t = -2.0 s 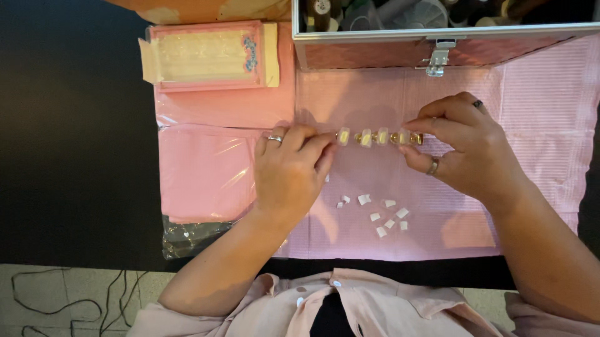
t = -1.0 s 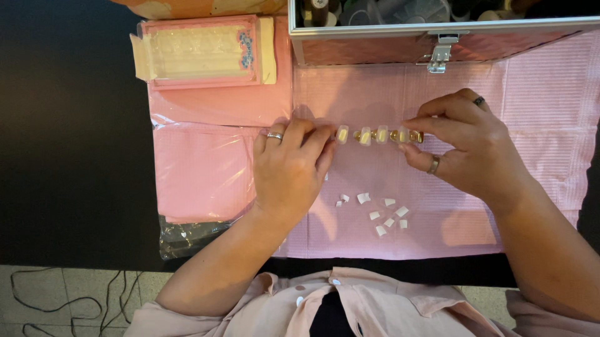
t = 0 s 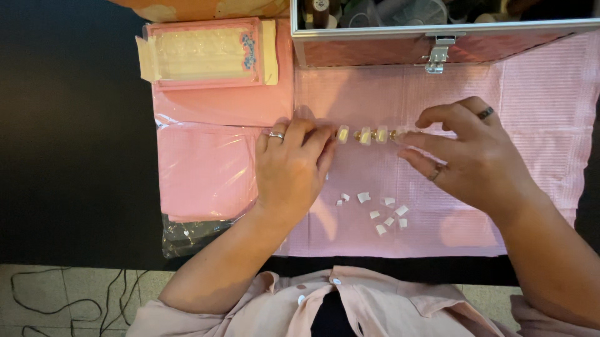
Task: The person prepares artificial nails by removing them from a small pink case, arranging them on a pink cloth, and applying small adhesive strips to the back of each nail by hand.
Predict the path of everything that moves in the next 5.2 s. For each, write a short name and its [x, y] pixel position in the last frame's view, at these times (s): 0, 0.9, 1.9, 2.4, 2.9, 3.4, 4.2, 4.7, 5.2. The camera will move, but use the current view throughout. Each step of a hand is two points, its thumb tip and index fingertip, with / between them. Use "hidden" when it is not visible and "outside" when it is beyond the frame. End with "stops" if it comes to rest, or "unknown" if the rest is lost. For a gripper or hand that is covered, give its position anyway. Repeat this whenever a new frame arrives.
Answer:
clear artificial nail tip: [401, 134] [403, 148] stops
clear artificial nail tip with adhesive tab: hidden [392, 216] [375, 203] [375, 191] [378, 192] [381, 190] [368, 197] [372, 194] [375, 197]
left hand: [331, 138]/[328, 129] [324, 148]/[324, 147] [372, 228]/[373, 224] [364, 210]/[372, 208] [372, 209]/[377, 210] [372, 215]/[375, 213] [356, 202]/[357, 210] [357, 209]/[360, 211] [364, 213]/[367, 220]
right hand: [399, 151]/[402, 143] [392, 204]/[393, 203] [384, 189]/[381, 188] [380, 178]/[377, 170] [378, 190]/[379, 181] [386, 184]/[385, 180] [363, 201]/[369, 196] [378, 185]/[381, 184] [375, 191]/[379, 187]

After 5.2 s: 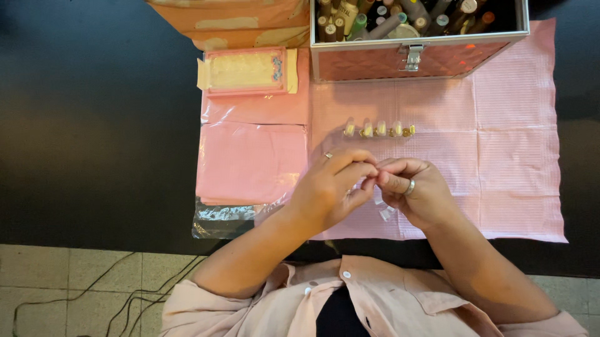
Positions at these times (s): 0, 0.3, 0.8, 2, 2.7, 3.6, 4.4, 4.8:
clear artificial nail tip with adhesive tab: [378, 171] [376, 174] [389, 169] [376, 175] [386, 171] [381, 175] [381, 187] [384, 189]
left hand: [369, 175]/[371, 177] [365, 178]/[367, 180] [363, 176]/[365, 172] [366, 179]/[366, 180] [376, 176]/[382, 168] [373, 179]/[376, 181] [377, 181]/[377, 181] [377, 185]/[377, 187]
right hand: [379, 175]/[382, 172] [374, 179]/[379, 177] [393, 162]/[394, 161] [379, 176]/[380, 175] [388, 171]/[386, 172] [384, 175]/[380, 174] [381, 195]/[383, 171] [385, 196]/[381, 181]

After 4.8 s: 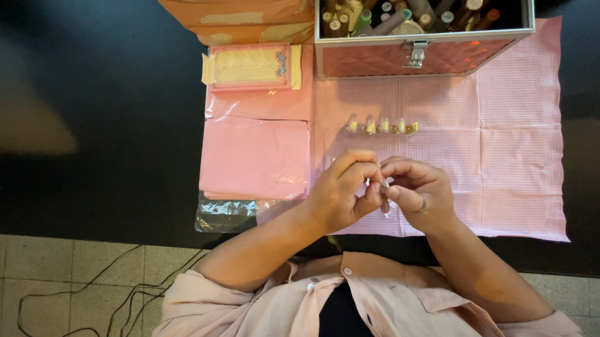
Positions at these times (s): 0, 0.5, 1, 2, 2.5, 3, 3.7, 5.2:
clear artificial nail tip with adhesive tab: [385, 183] [388, 177] [378, 178] [377, 171] [383, 169] [385, 166] stops
left hand: [378, 178]/[378, 180] [375, 176]/[378, 170] [373, 172]/[370, 168] [374, 174]/[371, 166] [373, 168]/[378, 171] [374, 169]/[383, 166] [374, 169]/[382, 166] [363, 165]/[368, 154]
right hand: [386, 190]/[383, 175] [392, 182]/[382, 171] [378, 188]/[375, 176] [384, 177]/[379, 166] [384, 175]/[380, 168] [386, 173]/[382, 169] [386, 172]/[383, 166] [393, 165]/[387, 161]

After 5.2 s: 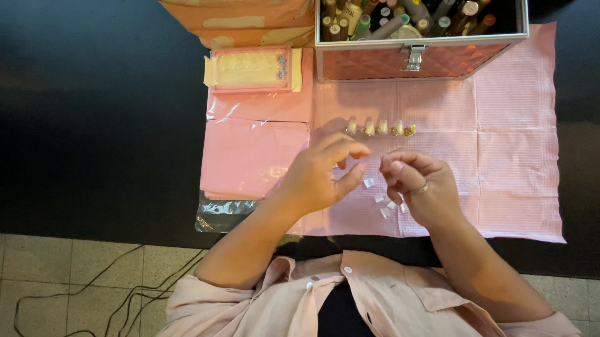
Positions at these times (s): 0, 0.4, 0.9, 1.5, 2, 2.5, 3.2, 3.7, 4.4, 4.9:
clear artificial nail tip with adhesive tab: [387, 166] [380, 169] [397, 180] [413, 130] stops
left hand: [363, 166]/[368, 155] [373, 170]/[375, 168] [383, 190]/[388, 180] [348, 139]/[347, 126] [347, 130]/[346, 124] [344, 130]/[346, 124] [345, 131]/[346, 125] [344, 138]/[345, 129] [340, 143]/[340, 131] [340, 151]/[340, 147]
right hand: [393, 167]/[387, 162] [388, 178]/[380, 167] [401, 190]/[398, 174] [415, 136]/[414, 119] [414, 136]/[412, 118] [412, 134]/[411, 118] [417, 142]/[420, 115] [387, 142]/[379, 133] [374, 144]/[365, 134] [373, 189]/[374, 182]

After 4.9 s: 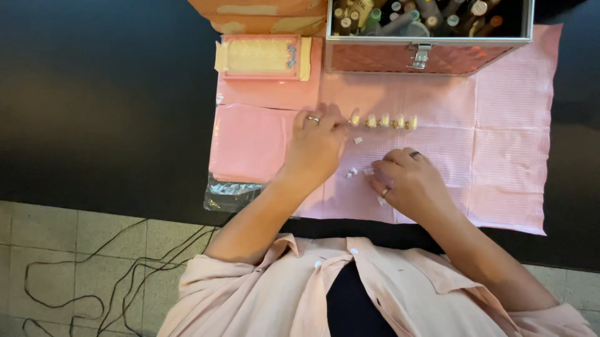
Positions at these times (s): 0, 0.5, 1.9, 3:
small white adhesive backing square: [358, 139] [358, 139] [358, 139] [359, 153]
left hand: [345, 136]/[346, 132] [340, 159]/[338, 158] [347, 168]/[343, 168] [349, 157]/[348, 153]
right hand: [374, 174]/[376, 168] [366, 148]/[372, 145] [368, 161]/[368, 161] [384, 149]/[388, 148]

